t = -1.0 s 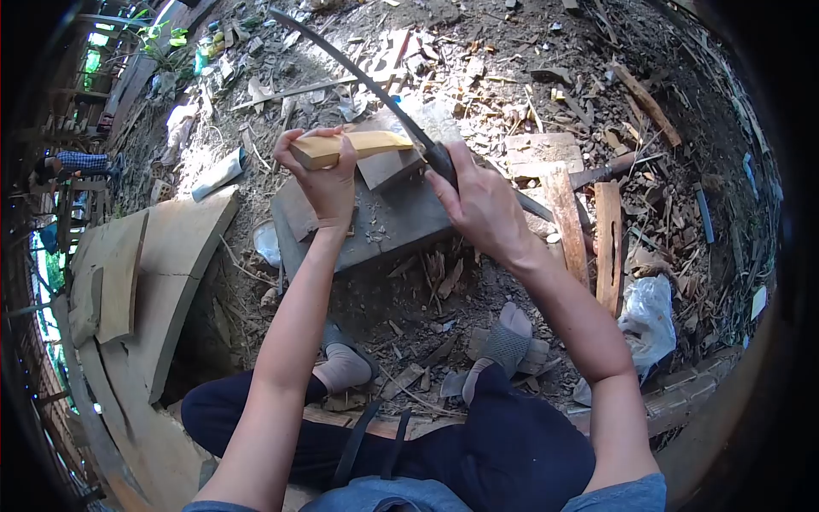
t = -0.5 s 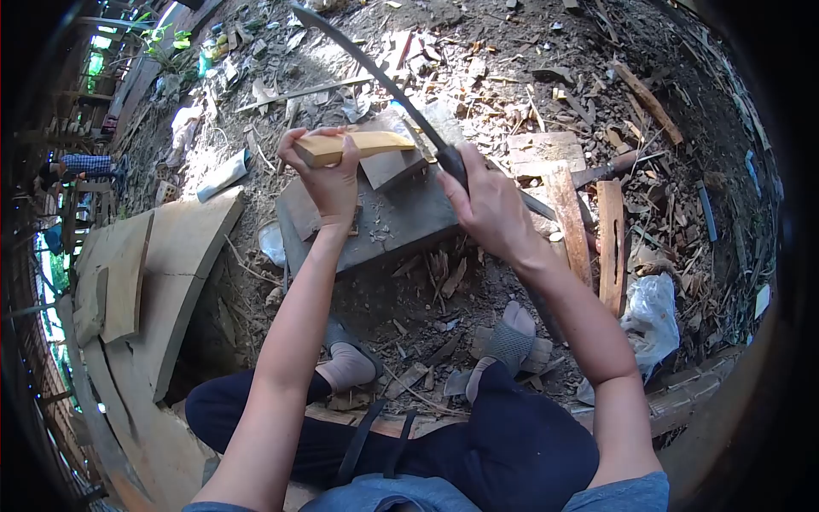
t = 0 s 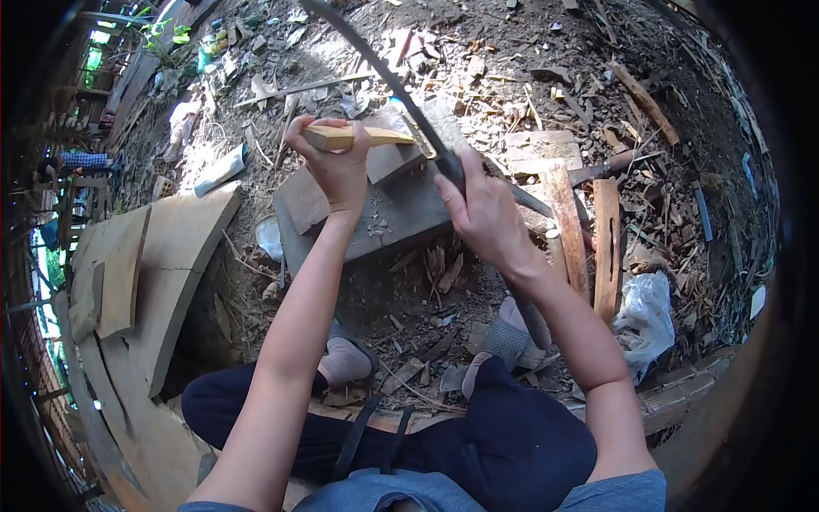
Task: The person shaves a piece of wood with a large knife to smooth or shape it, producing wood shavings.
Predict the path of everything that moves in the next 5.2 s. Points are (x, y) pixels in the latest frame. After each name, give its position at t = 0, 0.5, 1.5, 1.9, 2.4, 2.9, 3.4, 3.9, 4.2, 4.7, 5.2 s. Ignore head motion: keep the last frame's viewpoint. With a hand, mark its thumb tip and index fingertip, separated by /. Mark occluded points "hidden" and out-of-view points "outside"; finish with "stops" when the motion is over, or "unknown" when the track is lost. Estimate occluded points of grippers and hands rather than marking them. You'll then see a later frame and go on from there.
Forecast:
large curved knife with dark handle: (412, 109) (409, 97) (409, 86) (404, 122) (400, 136) (410, 140) (406, 145) (405, 147) (422, 135) (415, 143) (409, 139)
curved yellowish piece of wood: (354, 136) (356, 135) (350, 142) (346, 147) (344, 147) (343, 148) (341, 151) (340, 152) (349, 145) (348, 141) (344, 139)
left hand: (358, 125)/(312, 118) (359, 123)/(312, 115) (353, 131)/(306, 132) (339, 143)/(297, 140) (335, 141)/(295, 135) (338, 142)/(297, 137) (333, 145)/(294, 141) (331, 148)/(292, 143) (337, 142)/(296, 127) stops
right hand: (440, 180)/(460, 162) (440, 178)/(458, 162) (439, 166)/(456, 157) (435, 169)/(454, 167) (438, 184)/(457, 175) (445, 183)/(464, 179) (441, 193)/(460, 183) (438, 193)/(456, 181) (448, 183)/(465, 184) (447, 192)/(464, 181) (443, 188)/(463, 171)

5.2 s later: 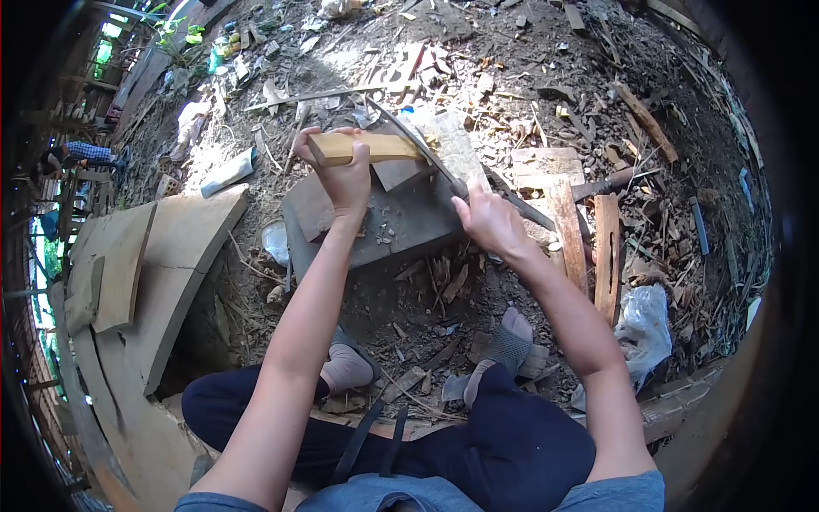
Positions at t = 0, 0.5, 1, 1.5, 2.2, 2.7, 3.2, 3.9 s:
large curved knife with dark handle: (424, 150) (424, 156) (426, 139) (419, 92) (424, 154) (418, 134) (415, 118) (423, 158)
right hand: (454, 199)/(473, 183) (455, 202)/(474, 191) (449, 183)/(469, 174) (445, 167)/(465, 153) (455, 201)/(472, 192) (449, 192)/(468, 184) (446, 185)/(466, 169) (453, 206)/(470, 199)

